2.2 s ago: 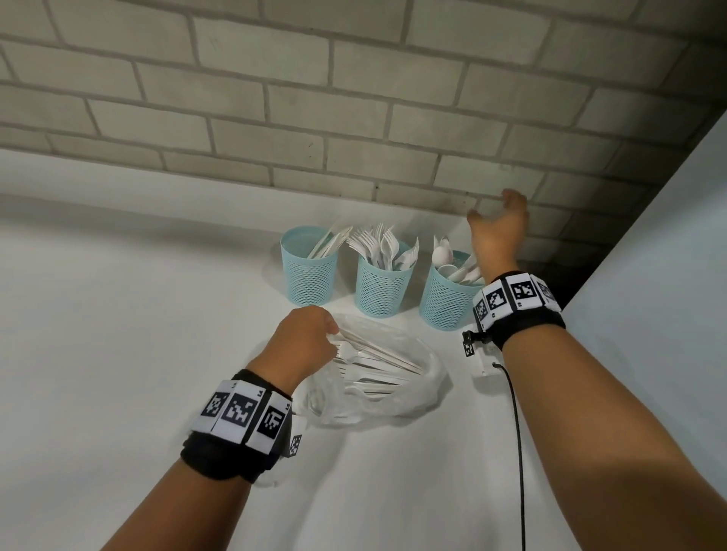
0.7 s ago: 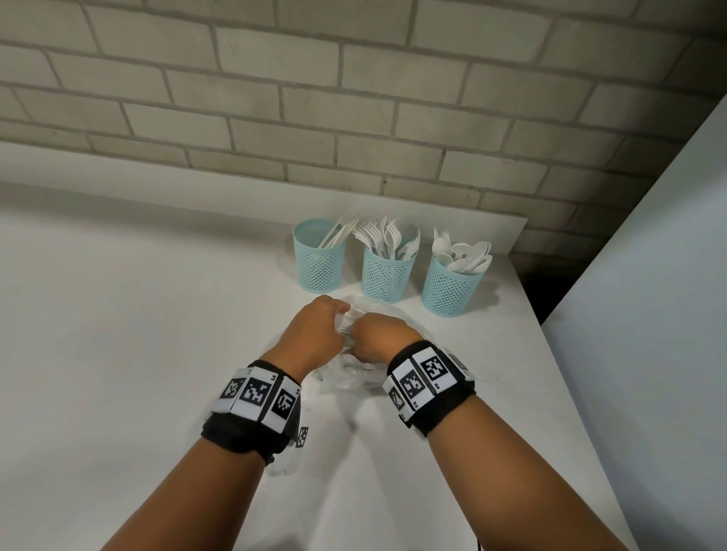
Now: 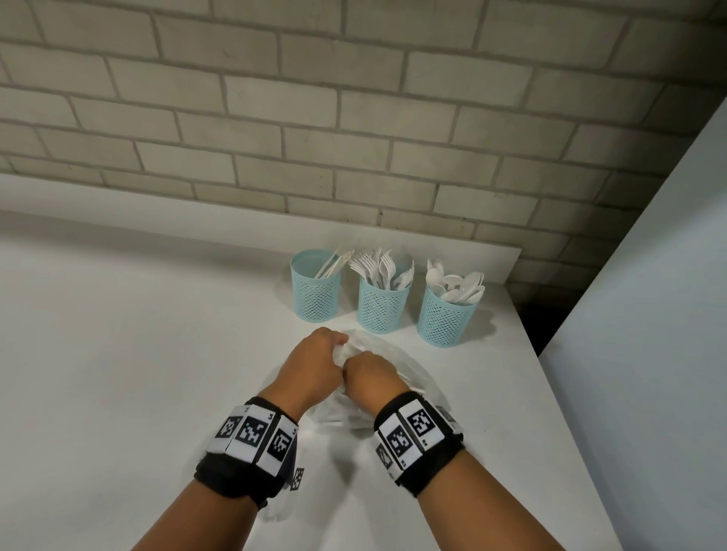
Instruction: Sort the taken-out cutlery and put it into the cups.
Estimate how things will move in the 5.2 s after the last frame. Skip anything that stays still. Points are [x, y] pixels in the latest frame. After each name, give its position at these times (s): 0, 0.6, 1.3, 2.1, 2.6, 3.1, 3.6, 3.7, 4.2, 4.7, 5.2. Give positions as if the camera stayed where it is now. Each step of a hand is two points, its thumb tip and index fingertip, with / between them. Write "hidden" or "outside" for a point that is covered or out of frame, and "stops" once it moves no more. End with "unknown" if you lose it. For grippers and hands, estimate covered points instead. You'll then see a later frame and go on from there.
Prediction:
clear plastic bag of cutlery: [369, 386] [360, 391] [359, 406] [357, 399] stops
white plastic spoons: hidden hidden [348, 375] [376, 313] [357, 317] [352, 325] [352, 327] [350, 329] [346, 327] [342, 322] [337, 318]
white plastic fork: hidden hidden hidden [391, 313] [372, 324] [372, 336] [374, 332] [375, 331] [376, 328] [373, 312] [423, 248]
white plastic knives: hidden hidden hidden [383, 306] [363, 315] [358, 320] [360, 321] [359, 320] [357, 319] [353, 307] [339, 302]
left hand: [334, 363]/[345, 329] [324, 369]/[342, 334] [325, 368]/[337, 334] [377, 341]/[382, 343] [378, 337]/[389, 349] [371, 337]/[382, 346] [375, 331]/[383, 340] [375, 331]/[381, 340] [372, 333]/[374, 332] [366, 323]/[368, 329] [344, 312]/[351, 321]
right hand: [353, 373]/[353, 369] [359, 377]/[360, 373] [355, 390]/[358, 380] [371, 299]/[361, 290] [353, 311]/[341, 317] [362, 321]/[360, 300] [377, 312]/[378, 284] [379, 311]/[378, 284] [371, 310]/[383, 288] [377, 297]/[373, 285] [461, 222]/[450, 215]

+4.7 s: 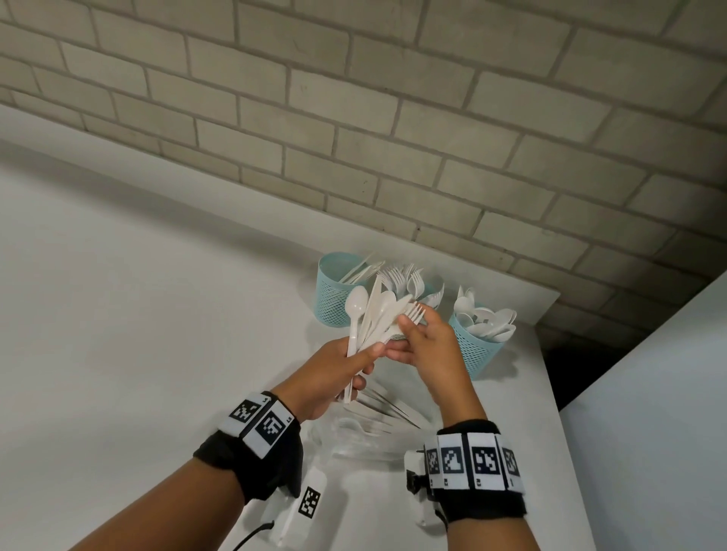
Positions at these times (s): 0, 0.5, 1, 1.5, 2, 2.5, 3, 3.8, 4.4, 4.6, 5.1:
white plastic spoons: [359, 334] [355, 329] [352, 328] [344, 329] [350, 332] [319, 313] [303, 311] [348, 330] [379, 328] [410, 330] [529, 285]
white plastic fork: [393, 329] [458, 274] [420, 283] hidden hidden hidden hidden hidden hidden hidden hidden
white plastic knives: [374, 320] [361, 312] [359, 310] [367, 313] [373, 309] [392, 244] [352, 265] hidden hidden hidden hidden
left hand: [384, 340]/[385, 347] [364, 324]/[368, 334] [363, 329]/[371, 334] [356, 318]/[375, 339] [360, 322]/[384, 356] [326, 306]/[346, 318] [312, 308]/[324, 314] [352, 321]/[370, 336] [385, 355]/[370, 366] [381, 339]/[377, 370] [378, 383]/[367, 370]
right hand: [400, 315]/[398, 302] [505, 255]/[493, 245] [421, 277]/[434, 259] [379, 288]/[382, 298] [378, 294]/[381, 283] [419, 225]/[423, 221] [351, 258]/[357, 252] [372, 297]/[372, 277] [377, 303]/[392, 283] [414, 297]/[424, 295] [586, 249]/[576, 254]

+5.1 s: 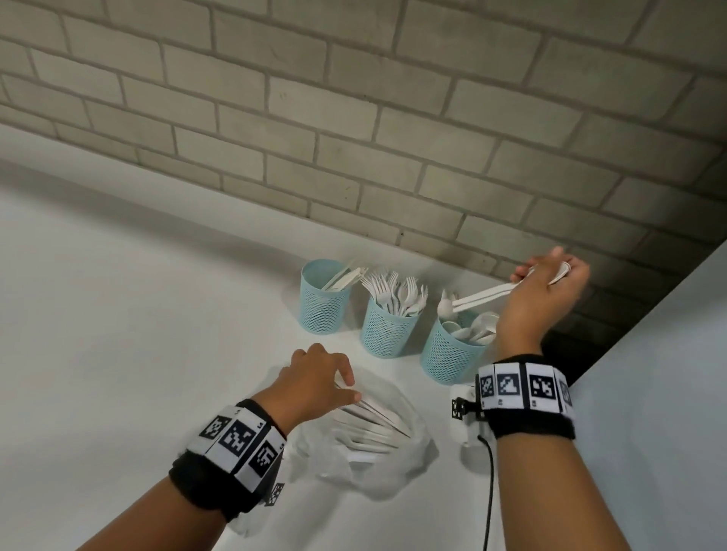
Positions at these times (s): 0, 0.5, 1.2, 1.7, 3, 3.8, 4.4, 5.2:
clear plastic bag of cutlery: [363, 436] [361, 425] [358, 420] [341, 425] [343, 426] [356, 416] [353, 436] [353, 436]
white plastic spoons: [509, 289] [458, 312] hidden hidden hidden hidden hidden hidden
white plastic forks: hidden hidden hidden hidden hidden [376, 377] [381, 332] [359, 341]
bunch of white plastic knives: hidden hidden hidden hidden hidden [382, 371] [392, 340] [377, 357]
left hand: [363, 391]/[352, 379] [315, 381]/[337, 379] [319, 407]/[335, 352] [322, 396]/[338, 349] [330, 397]/[350, 355] [307, 361]/[316, 345] [380, 348]/[392, 369] [375, 363]/[387, 364]
right hand: [562, 252]/[552, 257] [474, 280]/[470, 280] [385, 327]/[374, 336] [346, 423]/[351, 412] [338, 436]/[350, 423] [371, 404]/[364, 396] [374, 323]/[368, 311] [373, 322]/[358, 330]

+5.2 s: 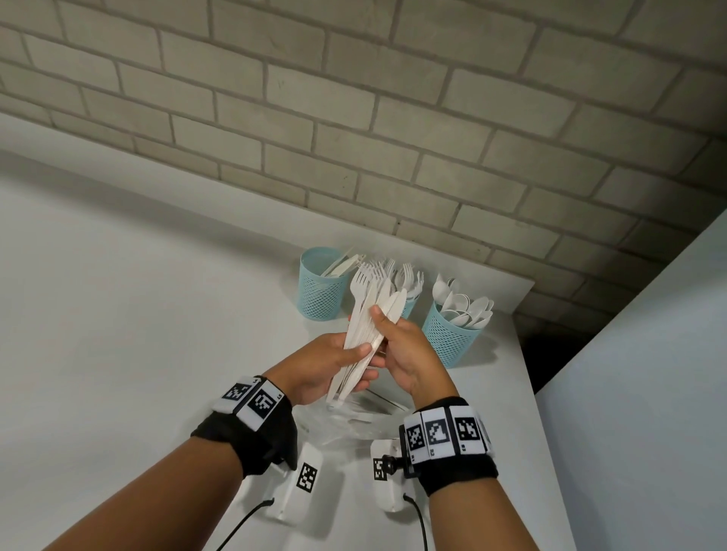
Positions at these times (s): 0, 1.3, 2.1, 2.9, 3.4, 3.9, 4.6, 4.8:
white plastic forks: [358, 324] [357, 321] [344, 325] [300, 290] [283, 273] [303, 281] [374, 311] [412, 307]
bunch of white plastic knives: [375, 339] [381, 340] [435, 297] [390, 237] [339, 265] stops
left hand: [373, 344]/[384, 345] [361, 324]/[379, 335] [356, 329]/[375, 336] [307, 296]/[324, 299] [288, 278]/[310, 285] [298, 282]/[322, 284] [370, 305]/[379, 331] [369, 303]/[361, 322]
right hand: [371, 306]/[357, 313] [370, 311]/[367, 304] [431, 269]/[427, 272] [406, 198]/[394, 210] [339, 216]/[346, 208] [341, 212]/[341, 205] [379, 285]/[374, 280] [432, 286]/[437, 275]

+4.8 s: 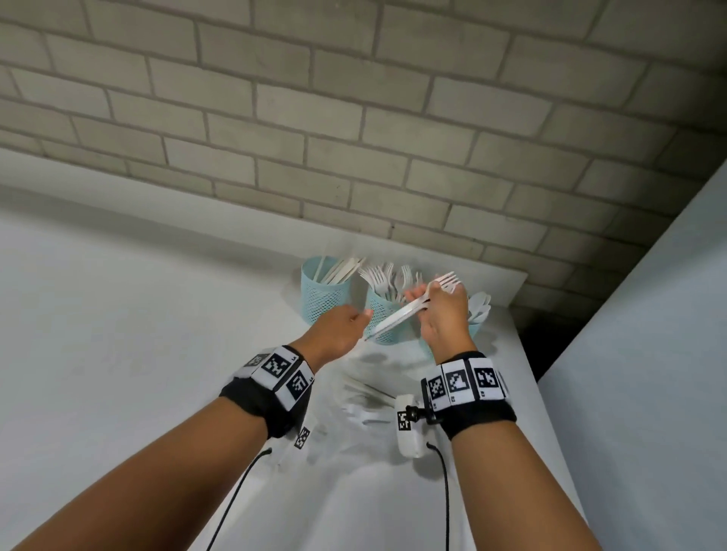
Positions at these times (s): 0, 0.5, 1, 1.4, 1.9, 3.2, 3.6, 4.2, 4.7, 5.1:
clear plastic bag of cutlery: [363, 418] [363, 411] [361, 406] [363, 405] [355, 405] [355, 402] [345, 413] [354, 401] [363, 407] [363, 407]
white plastic forks: [413, 307] [417, 271] [408, 279] hidden hidden hidden hidden hidden hidden hidden
bunch of white plastic knives: hidden hidden hidden hidden hidden [385, 349] [345, 364] [370, 348] [386, 317] [379, 329]
white plastic spoon: hidden hidden hidden hidden hidden hidden hidden [366, 362] [366, 319] [359, 327]
left hand: [373, 306]/[367, 325] [333, 380]/[337, 342] [337, 370]/[340, 365] [334, 390]/[343, 353] [340, 380]/[352, 336] [334, 372]/[342, 332] [326, 374]/[342, 336] [322, 368]/[334, 330] [363, 305]/[395, 337] [377, 339]/[384, 341]
right hand: [432, 285]/[435, 275] [431, 258]/[427, 250] [416, 266]/[412, 245] [402, 272]/[391, 255] [356, 386]/[354, 380] [363, 324]/[358, 340] [350, 385]/[341, 384] [355, 344]/[349, 355] [376, 286]/[359, 288] [368, 309]/[358, 310]

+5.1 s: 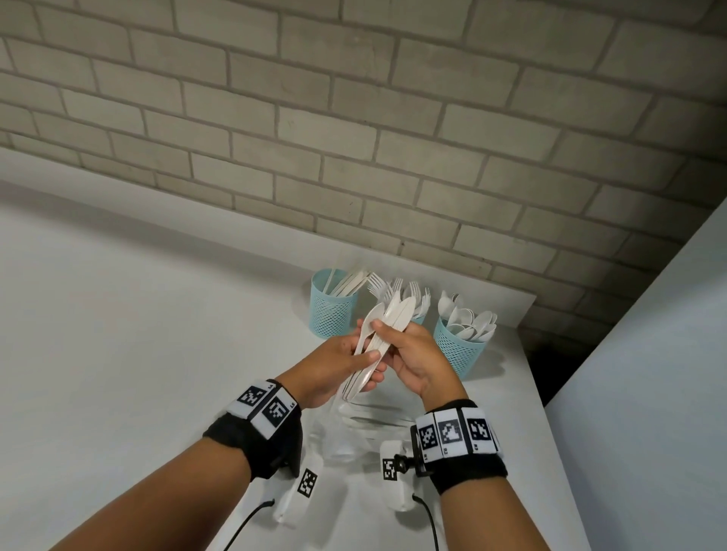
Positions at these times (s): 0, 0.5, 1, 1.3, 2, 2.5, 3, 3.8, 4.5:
clear plastic bag of cutlery: [363, 427] [363, 427] [363, 427] [363, 427] [363, 427] [363, 427] [363, 427] [363, 408] [358, 394]
bunch of white plastic knives: [383, 341] [390, 342] [374, 321] [376, 242] [349, 281] stops
white plastic spoon: [363, 339] [359, 346] [340, 328] [312, 313] [313, 317] [342, 311] [460, 260] [467, 299] hidden
left hand: [381, 351]/[388, 354] [387, 353]/[393, 348] [358, 328]/[365, 330] [322, 302]/[339, 316] [314, 310]/[331, 317] [346, 302]/[365, 319] [353, 357]/[354, 346] [333, 381]/[354, 343] [336, 365]/[372, 331]
right hand: [374, 322]/[364, 323] [388, 317]/[378, 309] [378, 294]/[375, 291] [390, 223]/[391, 220] [347, 254]/[344, 241] [328, 291]/[327, 289] [490, 236]/[482, 246] [456, 295]/[456, 283] [354, 387]/[357, 365]

